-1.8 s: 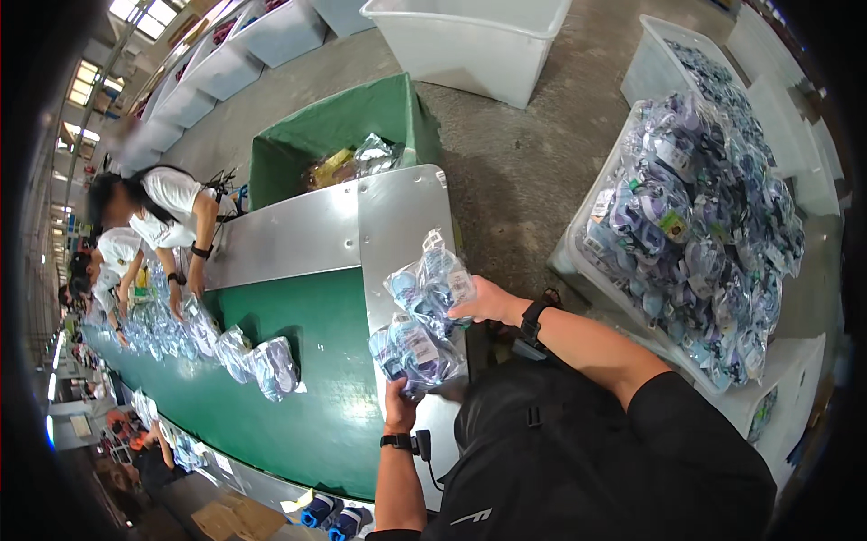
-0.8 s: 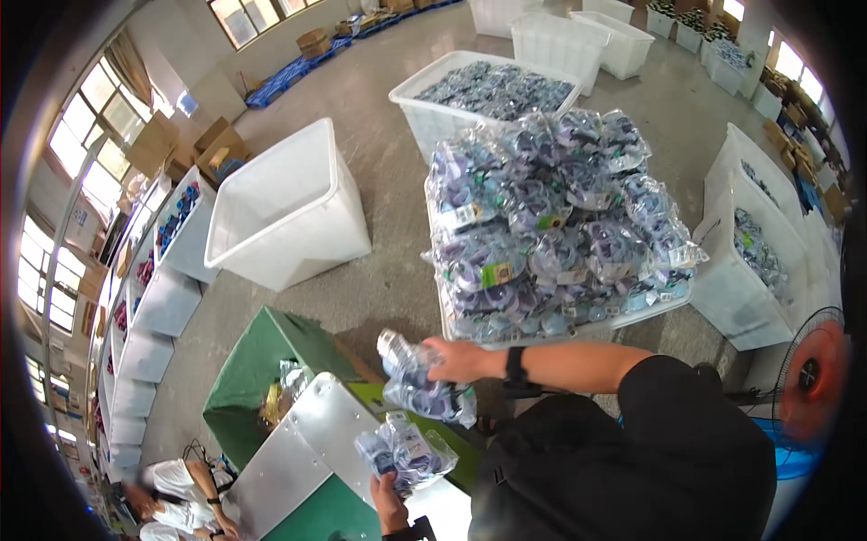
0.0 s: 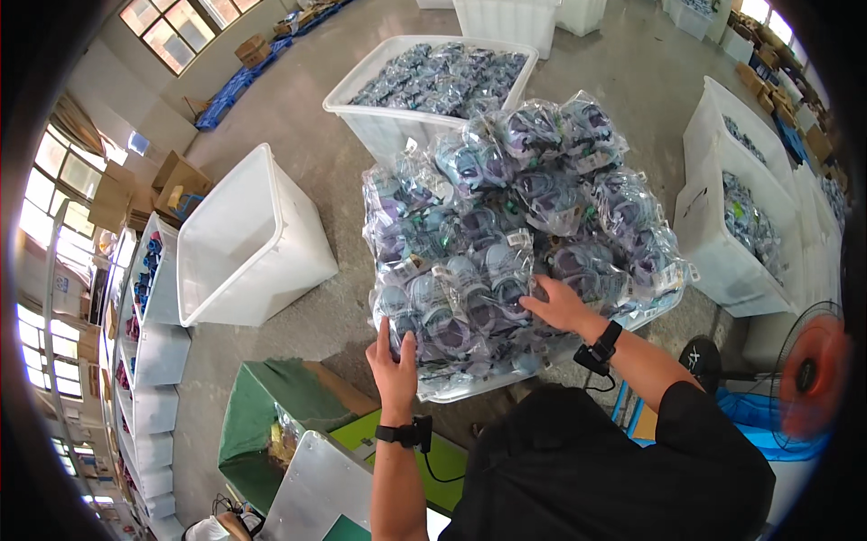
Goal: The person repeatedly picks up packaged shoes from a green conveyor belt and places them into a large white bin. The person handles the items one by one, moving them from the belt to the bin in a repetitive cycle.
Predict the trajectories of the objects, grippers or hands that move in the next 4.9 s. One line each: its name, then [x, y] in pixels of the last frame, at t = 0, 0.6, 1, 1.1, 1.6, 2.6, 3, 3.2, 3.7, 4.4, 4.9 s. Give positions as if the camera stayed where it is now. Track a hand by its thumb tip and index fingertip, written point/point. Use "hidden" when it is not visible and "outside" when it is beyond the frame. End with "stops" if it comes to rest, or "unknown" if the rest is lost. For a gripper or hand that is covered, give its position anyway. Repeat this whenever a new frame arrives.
bagged pair of blue-purple shoes: outside outside outside outside outside outside [432, 530] [557, 512] [586, 281] hidden hidden
left hand: [410, 338]/[385, 321] [388, 464]/[382, 457] outside outside outside outside/[376, 537] [405, 516]/[418, 484] [423, 510]/[433, 473] [417, 512]/[417, 490] outside/[404, 539] outside
right hand: [524, 301]/[529, 281] [517, 320]/[511, 287] [443, 403]/[430, 388] [437, 415]/[427, 403] [431, 436]/[426, 429] [416, 525]/[386, 517] [460, 518]/[414, 519] [552, 441]/[540, 411] [557, 319]/[548, 276] [509, 404]/[486, 382] [488, 423]/[459, 407]

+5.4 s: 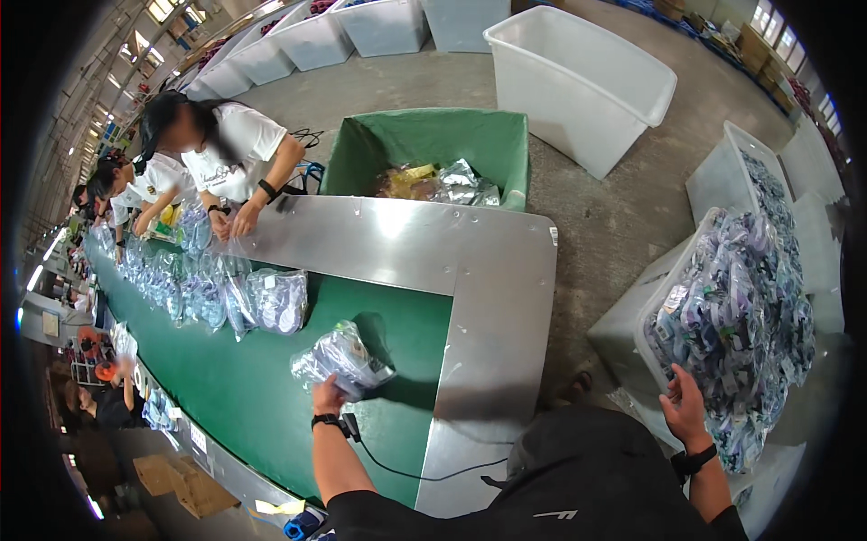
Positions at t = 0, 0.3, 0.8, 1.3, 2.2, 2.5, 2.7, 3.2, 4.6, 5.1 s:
bagged pair of blue-purple shoes: [343, 361] [378, 367] [447, 398] [537, 373] [781, 443] [799, 437] [792, 422] [778, 424] stops
bagged pair of blue-purple shoes: [279, 300] [279, 300] [279, 300] [279, 300] hidden hidden hidden hidden [324, 309] [350, 324]
left hand: [333, 372]/[329, 378] [377, 389]/[357, 382] [430, 417]/[393, 395] [495, 386]/[496, 362] [761, 441]/[752, 414] [772, 443]/[767, 416] [747, 412]/[742, 395] [639, 389]/[635, 371] [351, 330]/[326, 321] [398, 341]/[374, 334]
right hand: [665, 400]/[674, 367] [648, 406]/[656, 370] [649, 408]/[656, 372] [675, 412]/[687, 378] [751, 467]/[774, 443] [769, 460]/[792, 443] [769, 442]/[785, 428] [763, 427]/[775, 413] [662, 385]/[665, 368] [649, 384]/[652, 358]

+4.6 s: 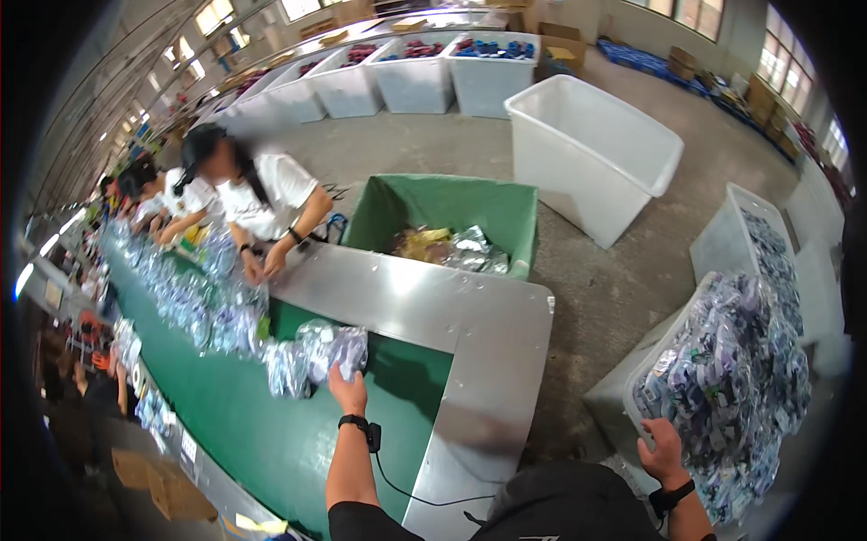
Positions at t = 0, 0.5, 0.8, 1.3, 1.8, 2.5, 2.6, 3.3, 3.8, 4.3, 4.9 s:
bagged pair of blue-purple shoes: [335, 350] [358, 369] [387, 396] [440, 394] [662, 423] [807, 424] [810, 421] [797, 440] [796, 431] stops
bagged pair of blue-purple shoes: [286, 368] [286, 368] [286, 368] [286, 368] [286, 368] [286, 368] [286, 368] [286, 368] [286, 368] [286, 368] [337, 388]
left hand: [357, 373]/[334, 362] [399, 388]/[378, 379] [373, 405]/[390, 396] [406, 407]/[427, 397] [600, 419]/[611, 417] [707, 433]/[705, 416] [699, 434]/[695, 418] [574, 409]/[566, 388] [460, 383]/[455, 366] [315, 456]/[297, 452] [324, 395]/[304, 391]
right hand: [644, 441]/[646, 425] [630, 440]/[633, 416] [632, 435]/[634, 411] [633, 440]/[640, 414] [617, 470]/[647, 428] [798, 439]/[807, 424] [800, 436]/[809, 423] [775, 446]/[786, 433] [745, 451]/[757, 432] [690, 451]/[698, 432] [651, 450]/[652, 430]

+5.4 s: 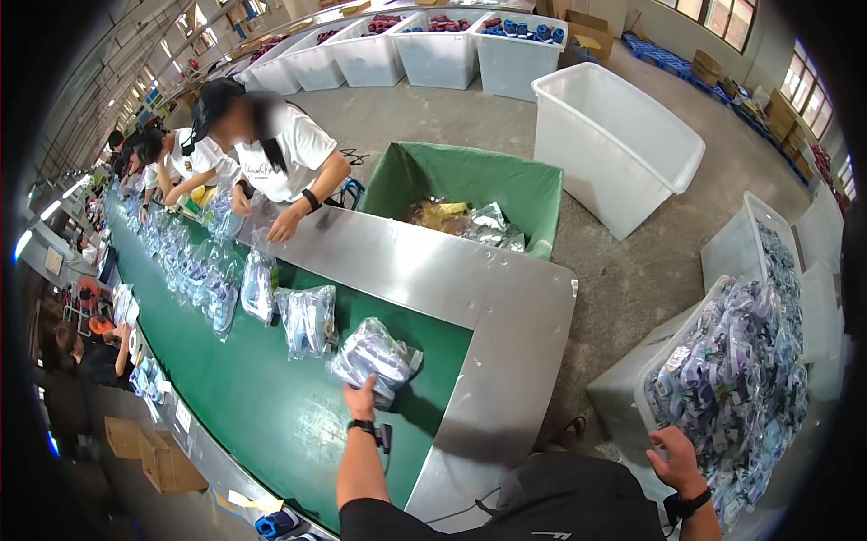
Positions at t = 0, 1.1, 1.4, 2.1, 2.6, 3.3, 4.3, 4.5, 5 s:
bagged pair of blue-purple shoes: [374, 360] [483, 382] [574, 387] [780, 392] [781, 404] stops
bagged pair of blue-purple shoes: [308, 321] [308, 321] [308, 321] [308, 321] [308, 321] [308, 321] [368, 337] [421, 340] [422, 346]
left hand: [375, 376]/[356, 375] [470, 401]/[451, 382] [566, 412]/[543, 379] [673, 441]/[671, 412] [578, 439]/[572, 417] [456, 408]/[445, 383] [390, 344]/[373, 341] [453, 353]/[430, 349] [423, 351]/[421, 353]
right hand: [651, 455]/[655, 437] [661, 459]/[665, 442] [645, 466]/[657, 442] [788, 432]/[793, 419] [757, 434]/[777, 413] [674, 440]/[682, 418] [649, 445]/[653, 432] stops

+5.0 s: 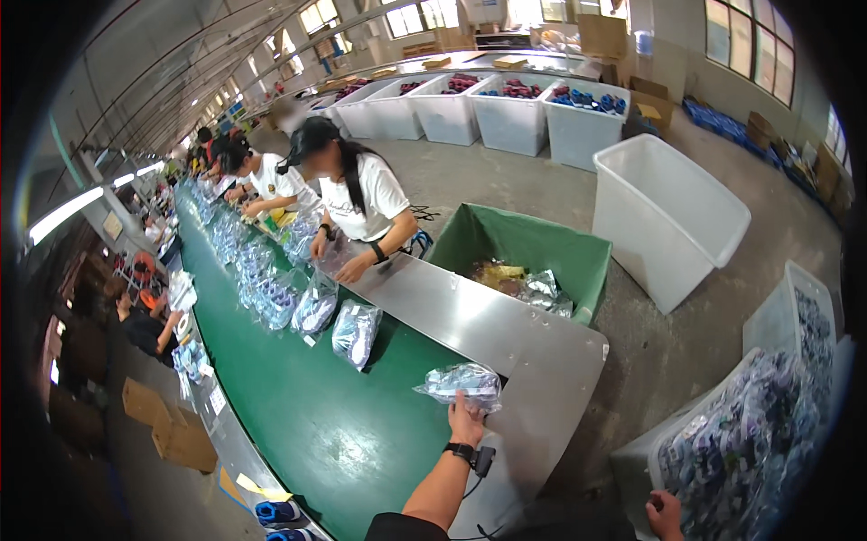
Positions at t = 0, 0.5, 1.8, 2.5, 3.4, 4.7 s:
bagged pair of blue-purple shoes: [462, 387] [528, 401] [801, 383] [774, 399] stops
bagged pair of blue-purple shoes: [356, 333] [356, 333] [356, 333] [356, 333] [356, 333] [513, 393]
left hand: [462, 391]/[460, 394] [484, 404]/[505, 399] [602, 434]/[608, 431] [517, 425]/[516, 422] [362, 376]/[357, 374] [455, 381]/[486, 379]
right hand: [649, 505]/[653, 493] [666, 494]/[675, 477] [798, 409]/[818, 390] [700, 480]/[712, 458] [655, 512]/[663, 495] [655, 498]/[664, 483]

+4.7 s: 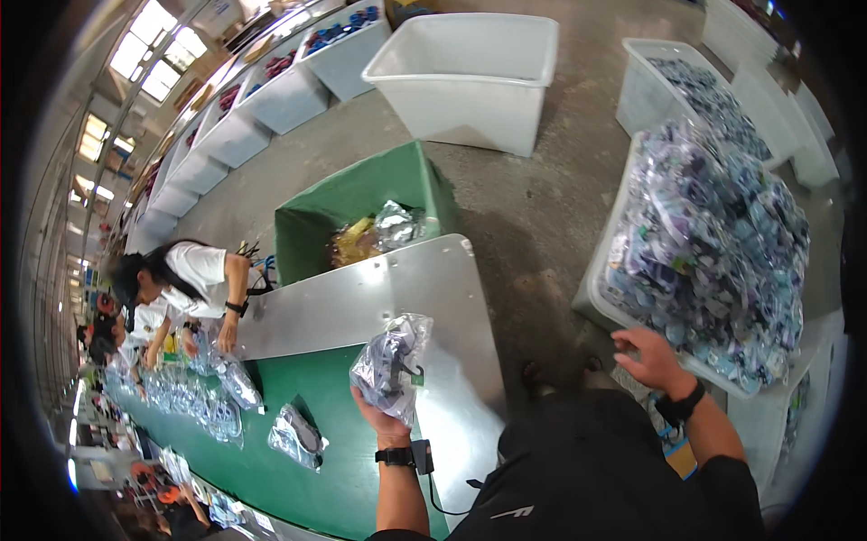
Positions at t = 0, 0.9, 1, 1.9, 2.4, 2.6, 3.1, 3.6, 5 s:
bagged pair of blue-purple shoes: [392, 365] [695, 279] [727, 242] [752, 220] hidden hidden hidden hidden hidden
bagged pair of blue-purple shoes: [298, 437] [298, 437] [298, 437] [298, 437] [298, 437] [298, 437] [320, 440] [331, 418] [689, 363]
left hand: [351, 383]/[375, 359] [603, 299]/[618, 288] [581, 300]/[598, 290] [436, 393]/[439, 382] [389, 466]/[380, 461] [381, 509]/[373, 511] [336, 456]/[324, 463] [360, 428]/[346, 433] [567, 354]/[570, 326]
right hand: [619, 359]/[618, 337] [740, 269]/[723, 240] [769, 252]/[756, 229] [704, 296]/[700, 278] [663, 316]/[658, 304] [648, 328]/[643, 316] [620, 330]/[615, 317] [613, 357]/[610, 345] [688, 372]/[692, 358]

